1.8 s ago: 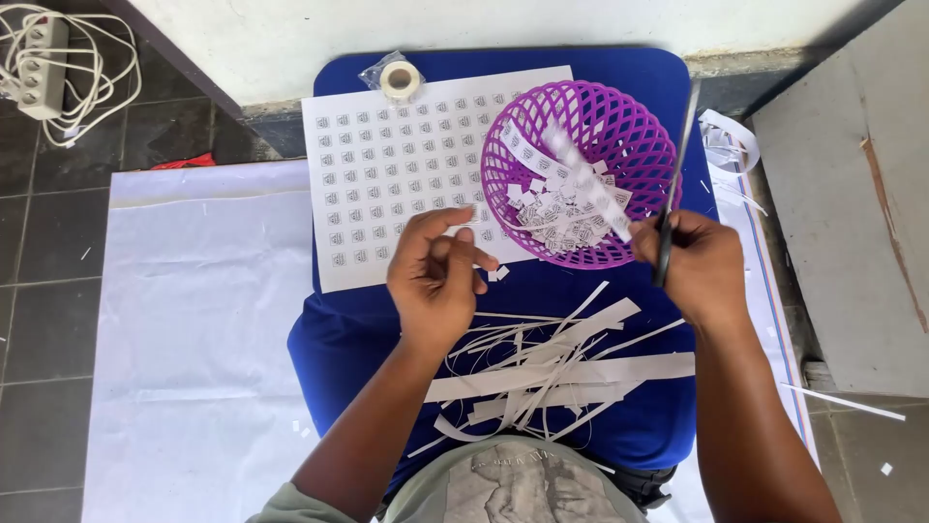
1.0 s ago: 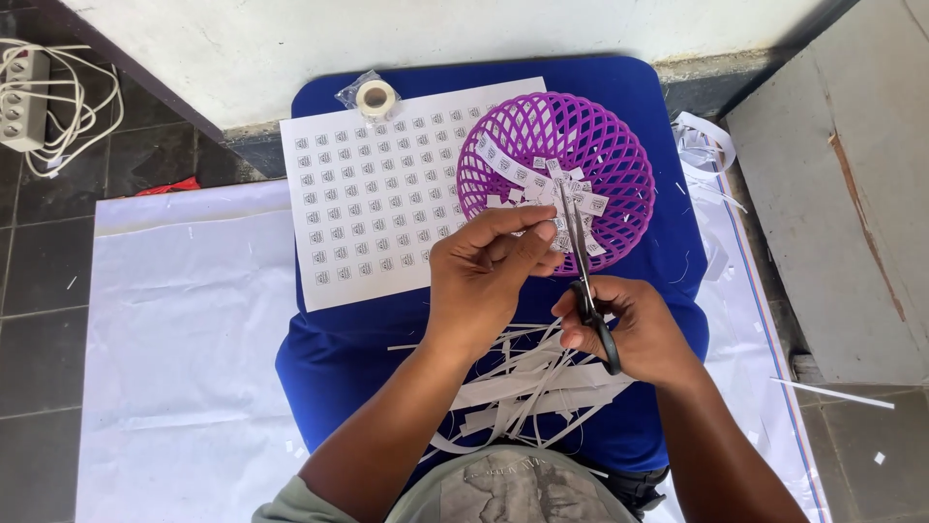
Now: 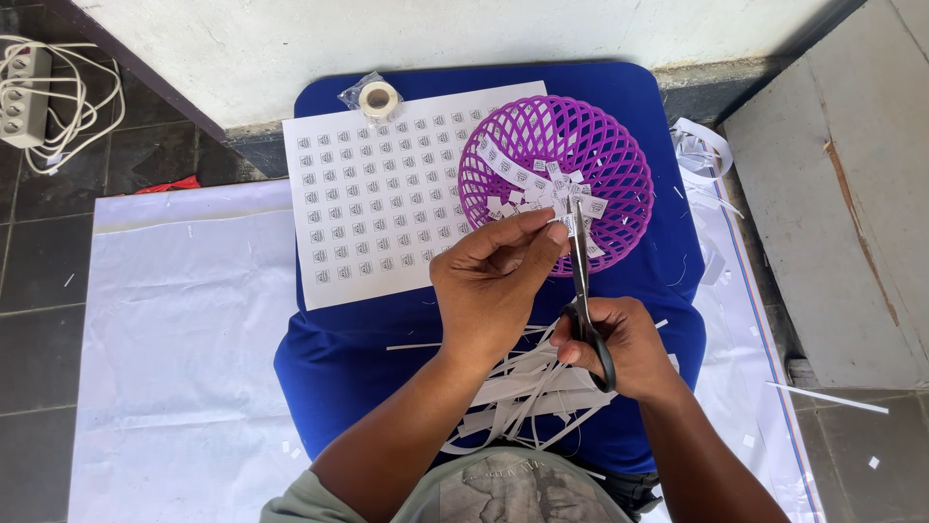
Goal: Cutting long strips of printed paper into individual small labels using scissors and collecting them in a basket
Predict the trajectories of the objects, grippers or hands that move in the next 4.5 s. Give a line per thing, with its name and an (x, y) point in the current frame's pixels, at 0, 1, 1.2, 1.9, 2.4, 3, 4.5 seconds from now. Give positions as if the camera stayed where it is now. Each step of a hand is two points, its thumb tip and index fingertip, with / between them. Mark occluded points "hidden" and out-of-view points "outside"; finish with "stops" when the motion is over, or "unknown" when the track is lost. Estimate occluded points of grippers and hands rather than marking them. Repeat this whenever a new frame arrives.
small cut paper label: hidden hidden hidden (559, 221) (556, 210) (560, 208) (527, 218)
left hand: (562, 236)/(549, 215) (568, 239)/(554, 218) (569, 240)/(555, 219) (557, 232)/(548, 214) (546, 225)/(535, 213) (563, 228)/(556, 218) (524, 230)/(526, 204)

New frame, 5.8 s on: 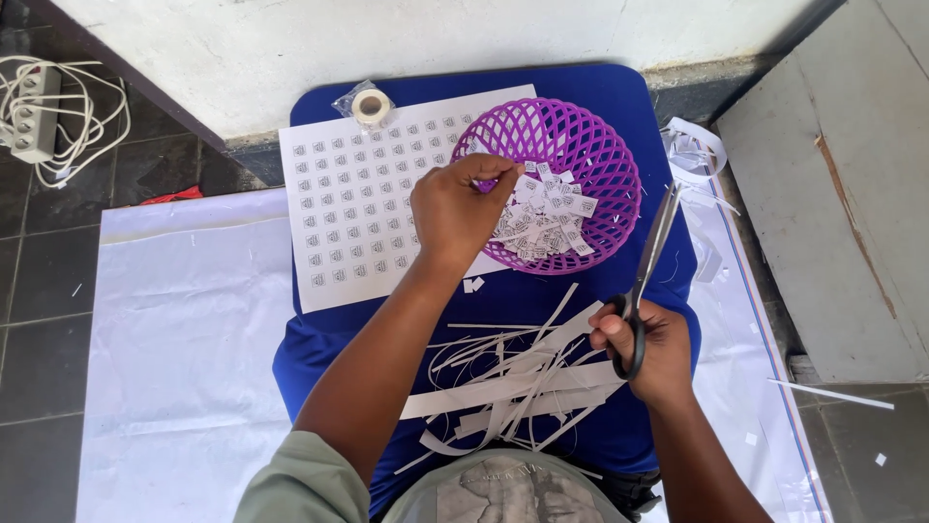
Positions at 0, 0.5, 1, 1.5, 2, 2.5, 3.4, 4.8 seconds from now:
black-handled scissors: (637, 291) (657, 286) (668, 288) (708, 304) (645, 271) (594, 267) (525, 350) (531, 360)
printed paper label strip: hidden (580, 244) (605, 234) (595, 295) (500, 269) (437, 277) (411, 311) (411, 332)
left hand: (511, 167)/(509, 164) (544, 238)/(580, 234) (599, 244)/(607, 223) (581, 292)/(597, 272) (551, 362)/(540, 338) (498, 305)/(499, 296) (498, 318)/(477, 300) (501, 326)/(486, 313)
right hand: (602, 313)/(599, 321) (625, 307)/(618, 316) (630, 307)/(623, 313) (632, 338)/(640, 308) (575, 294)/(581, 286) (530, 304)/(536, 287) (500, 419)/(502, 394) (508, 432)/(508, 404)

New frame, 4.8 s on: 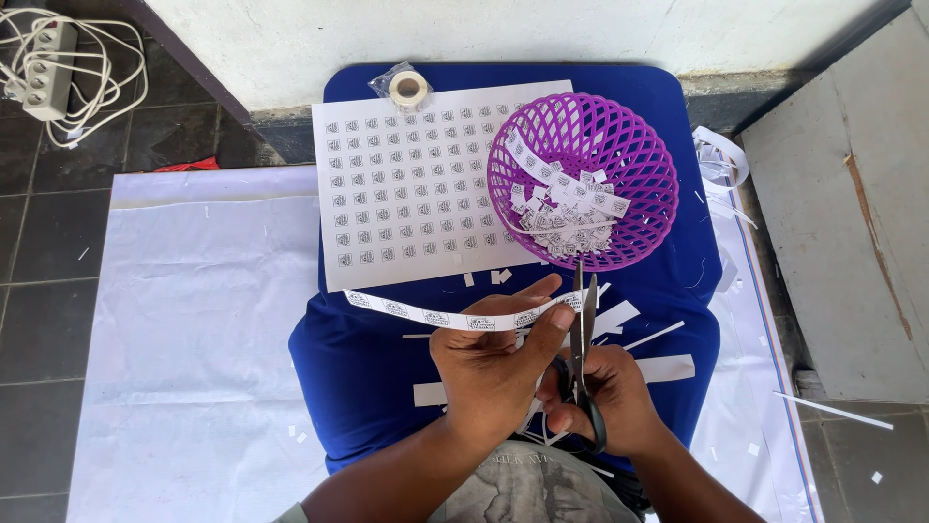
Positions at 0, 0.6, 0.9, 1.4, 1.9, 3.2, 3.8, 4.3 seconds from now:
black-handled scissors: (579, 359) (580, 360) (580, 360) (595, 348) (679, 319) (633, 314) (610, 332) (621, 337)
printed paper label strip: (467, 321) (469, 323) (468, 323) (466, 311) (513, 239) (599, 230) (611, 221) (622, 244)
left hand: (560, 322)/(546, 308) (562, 325)/(545, 310) (563, 329)/(547, 311) (561, 323)/(552, 296) (577, 334)/(566, 293) (549, 260)/(556, 255) (563, 247)/(570, 229) (586, 278)/(584, 268)
right hand: (557, 429)/(548, 401) (554, 427)/(551, 403) (553, 429)/(554, 404) (558, 407)/(566, 393) (619, 352)/(625, 354) (589, 373)/(586, 340) (605, 402)/(592, 375) (620, 406)/(595, 377)

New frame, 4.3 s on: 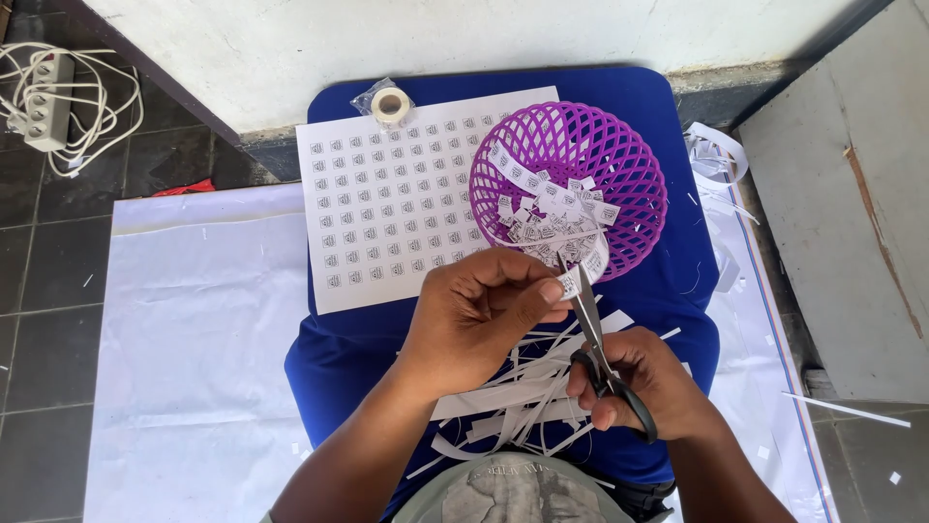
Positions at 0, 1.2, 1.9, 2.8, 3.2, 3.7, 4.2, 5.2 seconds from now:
black-handled scissors: (598, 353) (597, 354) (596, 355) (585, 334) (612, 311) (634, 309) (630, 311) (571, 331)
printed paper label strip: (597, 257) (605, 261) (607, 261) (591, 245) (571, 208) (571, 208) (570, 204) (473, 266)
left hand: (553, 299)/(551, 288) (549, 304)/(553, 295) (551, 305)/(555, 299) (541, 266)/(549, 262) (529, 216)/(530, 213) (517, 215)/(524, 215) (535, 208)/(542, 204) (538, 268)/(525, 246)
right hand: (596, 426)/(576, 393) (629, 426)/(580, 403) (631, 432)/(580, 409) (594, 389)/(573, 393) (599, 339)/(592, 360) (622, 334)/(608, 356) (612, 336)/(605, 353) (543, 390)/(543, 378)

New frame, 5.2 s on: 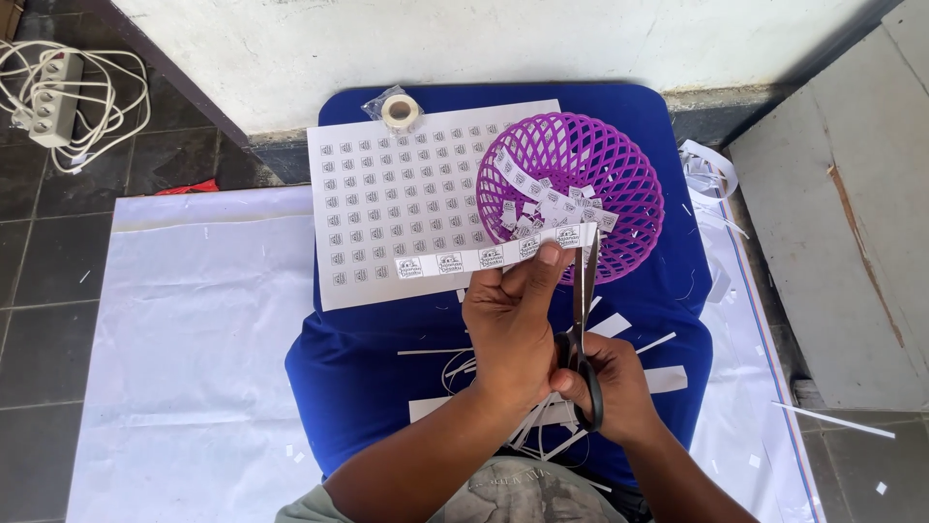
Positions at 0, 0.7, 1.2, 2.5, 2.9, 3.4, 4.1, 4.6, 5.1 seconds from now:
printed paper label strip: (495, 256) (505, 265) (505, 267) (507, 273) (503, 274) (502, 280) (499, 285) (496, 288) (494, 291)
left hand: (553, 261)/(541, 241) (562, 264)/(575, 275) (561, 270)/(574, 276) (566, 277)/(569, 262) (567, 276)/(562, 252) (566, 281)/(569, 269) (563, 284)/(569, 273) (558, 285)/(559, 264) (559, 286)/(565, 272)
right hand: (553, 384)/(551, 375) (561, 389)/(556, 380) (563, 392)/(557, 380) (563, 395)/(562, 386) (568, 403)/(567, 386) stops

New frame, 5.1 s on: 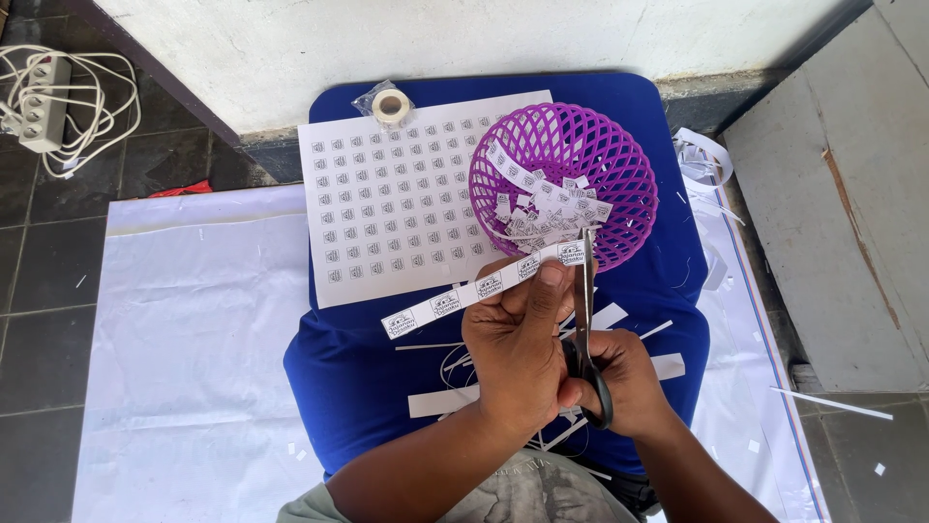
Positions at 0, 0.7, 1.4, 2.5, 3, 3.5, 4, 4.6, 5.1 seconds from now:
black-handled scissors: (582, 330) (648, 328) (647, 319) (640, 272) (559, 288) (566, 277) (569, 278) (562, 276) (613, 278)
printed paper label strip: (486, 286) (538, 304) (564, 373) (562, 165) (574, 165) (596, 189) (593, 183) (567, 179) (555, 193)
left hand: (552, 280)/(558, 265) (557, 359)/(549, 334) (538, 392)/(536, 373) (472, 205)/(478, 194) (514, 210)/(518, 202) (535, 224)/(536, 215) (538, 224)/(542, 219) (537, 207)/(538, 207) (526, 193)/(527, 187)
right hand: (565, 403)/(561, 385) (593, 367)/(596, 366) (575, 350)/(594, 355) (593, 314)/(615, 279) (541, 345)/(543, 334) (551, 340)/(547, 330) (555, 336)/(550, 332) (543, 316)/(554, 329) (590, 303)/(592, 325)

